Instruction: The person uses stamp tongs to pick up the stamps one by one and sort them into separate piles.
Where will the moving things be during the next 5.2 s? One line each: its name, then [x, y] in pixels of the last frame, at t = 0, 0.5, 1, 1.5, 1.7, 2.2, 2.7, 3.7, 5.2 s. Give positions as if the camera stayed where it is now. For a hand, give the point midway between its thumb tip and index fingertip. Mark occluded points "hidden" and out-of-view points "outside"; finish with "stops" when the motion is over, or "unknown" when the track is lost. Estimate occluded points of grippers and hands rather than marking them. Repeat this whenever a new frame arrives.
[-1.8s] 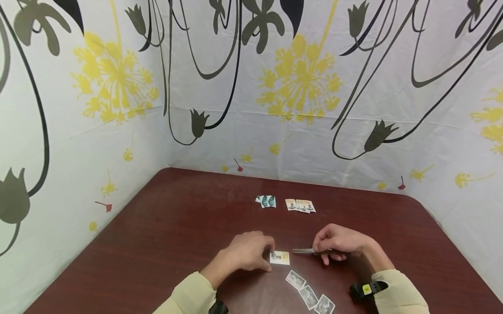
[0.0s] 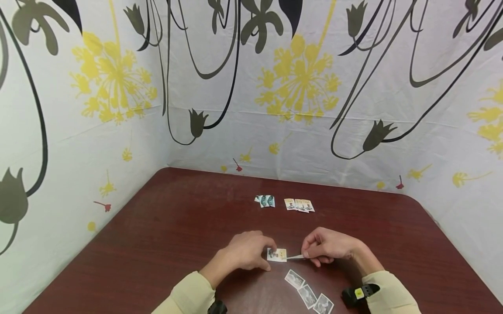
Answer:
metal stamp tongs: [308, 256] [307, 255] [304, 255] [303, 254] [303, 254] [302, 255] [301, 257] [300, 254] [304, 244]
yellow and white stamp: [277, 255] [276, 253] [276, 252] [277, 252] [277, 252] [277, 253] [277, 254] [277, 253] [282, 241]
left hand: [277, 262] [276, 262] [276, 263] [275, 265] [274, 266] [272, 262] [277, 258] [281, 255] [291, 262]
right hand: [310, 258] [309, 257] [305, 258] [304, 258] [304, 258] [304, 259] [303, 261] [302, 257] [305, 246]

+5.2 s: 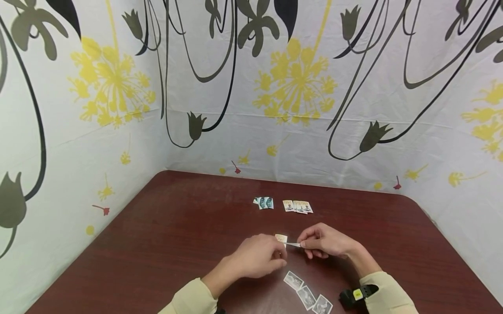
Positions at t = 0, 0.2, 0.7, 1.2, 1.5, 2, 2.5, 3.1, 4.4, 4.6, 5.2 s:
metal stamp tongs: [303, 245] [304, 244] [305, 244] [309, 240] [315, 238] [324, 233] [333, 224] [334, 217] [330, 206] stops
yellow and white stamp: [281, 242] [281, 243] [282, 243] [286, 240] [291, 238] [302, 232] [311, 223] [312, 216] [312, 208] stops
left hand: [290, 263] [294, 273] [294, 279] [295, 285] stops
right hand: [304, 247] [305, 245] [307, 244] [311, 240] [316, 238] [327, 233] [335, 223] [337, 216] [333, 206] stops

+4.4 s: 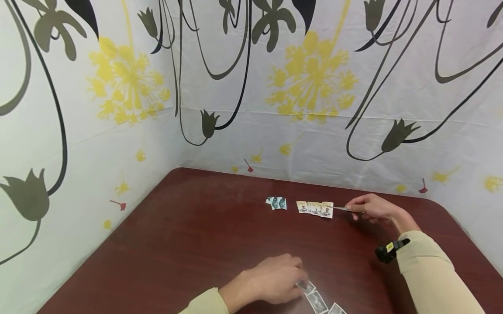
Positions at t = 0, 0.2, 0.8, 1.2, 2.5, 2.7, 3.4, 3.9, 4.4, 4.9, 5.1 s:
metal stamp tongs: [347, 209] [347, 209] [348, 209] [348, 209] [352, 217] [353, 220] [348, 238] [345, 256] [346, 273] [344, 283] [345, 285]
left hand: [308, 293] [308, 294] [308, 293] [308, 293] [306, 295] [306, 295] [307, 296] [309, 294] [310, 303] stops
right hand: [350, 209] [350, 209] [350, 208] [350, 209] [356, 217] [355, 220] [353, 239] [350, 257] [352, 273] [353, 283] [354, 286]

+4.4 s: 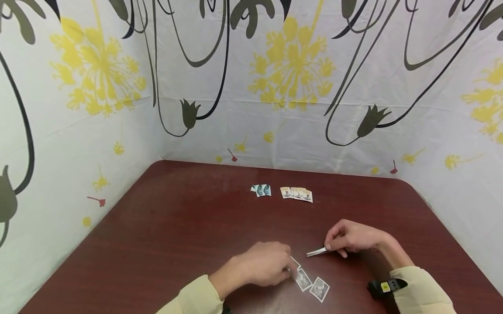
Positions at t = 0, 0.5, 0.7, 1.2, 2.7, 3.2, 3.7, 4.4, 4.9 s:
metal stamp tongs: [327, 249] [326, 258] [326, 260] [324, 264] [320, 261] [318, 259] [317, 255] [316, 254] [316, 249]
gray stamp with white border: [303, 279] [303, 278] [304, 279] [304, 278] [299, 272] [297, 270] [295, 268] [294, 265] [293, 258]
gray stamp with white border: [319, 289] [319, 289] [319, 289] [319, 289] [314, 283] [308, 280] [307, 279] [307, 279] [304, 271]
left hand: [295, 279] [296, 279] [295, 279] [294, 281] [292, 264] stops
right hand: [333, 249] [333, 258] [334, 260] [333, 265] [329, 262] [327, 260] [324, 257] [324, 255] [323, 251]

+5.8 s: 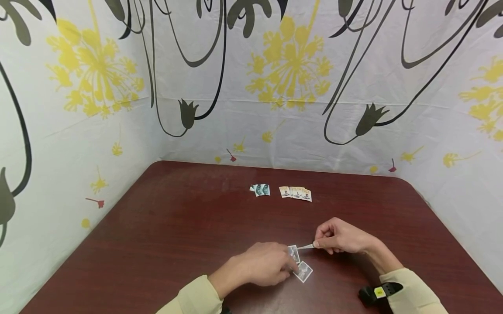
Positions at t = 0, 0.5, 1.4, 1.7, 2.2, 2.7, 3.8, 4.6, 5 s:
metal stamp tongs: [316, 245] [322, 240] [343, 229] [348, 224] [351, 214] [353, 205] [351, 200] [348, 197] [348, 195]
gray stamp with white border: [293, 254] [298, 248] [318, 231] [323, 226] [327, 216] [329, 208] [329, 201] [326, 198] [325, 197]
right hand: [323, 247] [329, 242] [351, 232] [357, 228] [361, 220] [361, 210] [358, 204] [355, 199] [352, 198]

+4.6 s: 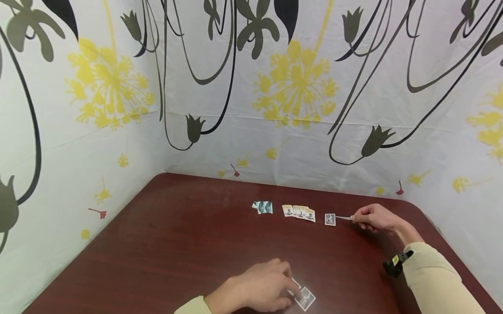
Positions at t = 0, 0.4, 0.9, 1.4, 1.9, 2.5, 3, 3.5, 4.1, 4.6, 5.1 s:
metal stamp tongs: [354, 219] [353, 217] [353, 219] [357, 224] [350, 242] [339, 265] [337, 271] [336, 276] [337, 283] [339, 286] [338, 287]
left hand: [299, 302] [299, 302] [299, 303] [300, 302] [300, 297] [298, 294] stops
right hand: [361, 222] [358, 221] [361, 223] [362, 226] [357, 244] [345, 269] [343, 276] [340, 279] [341, 286] [343, 290] [342, 292]

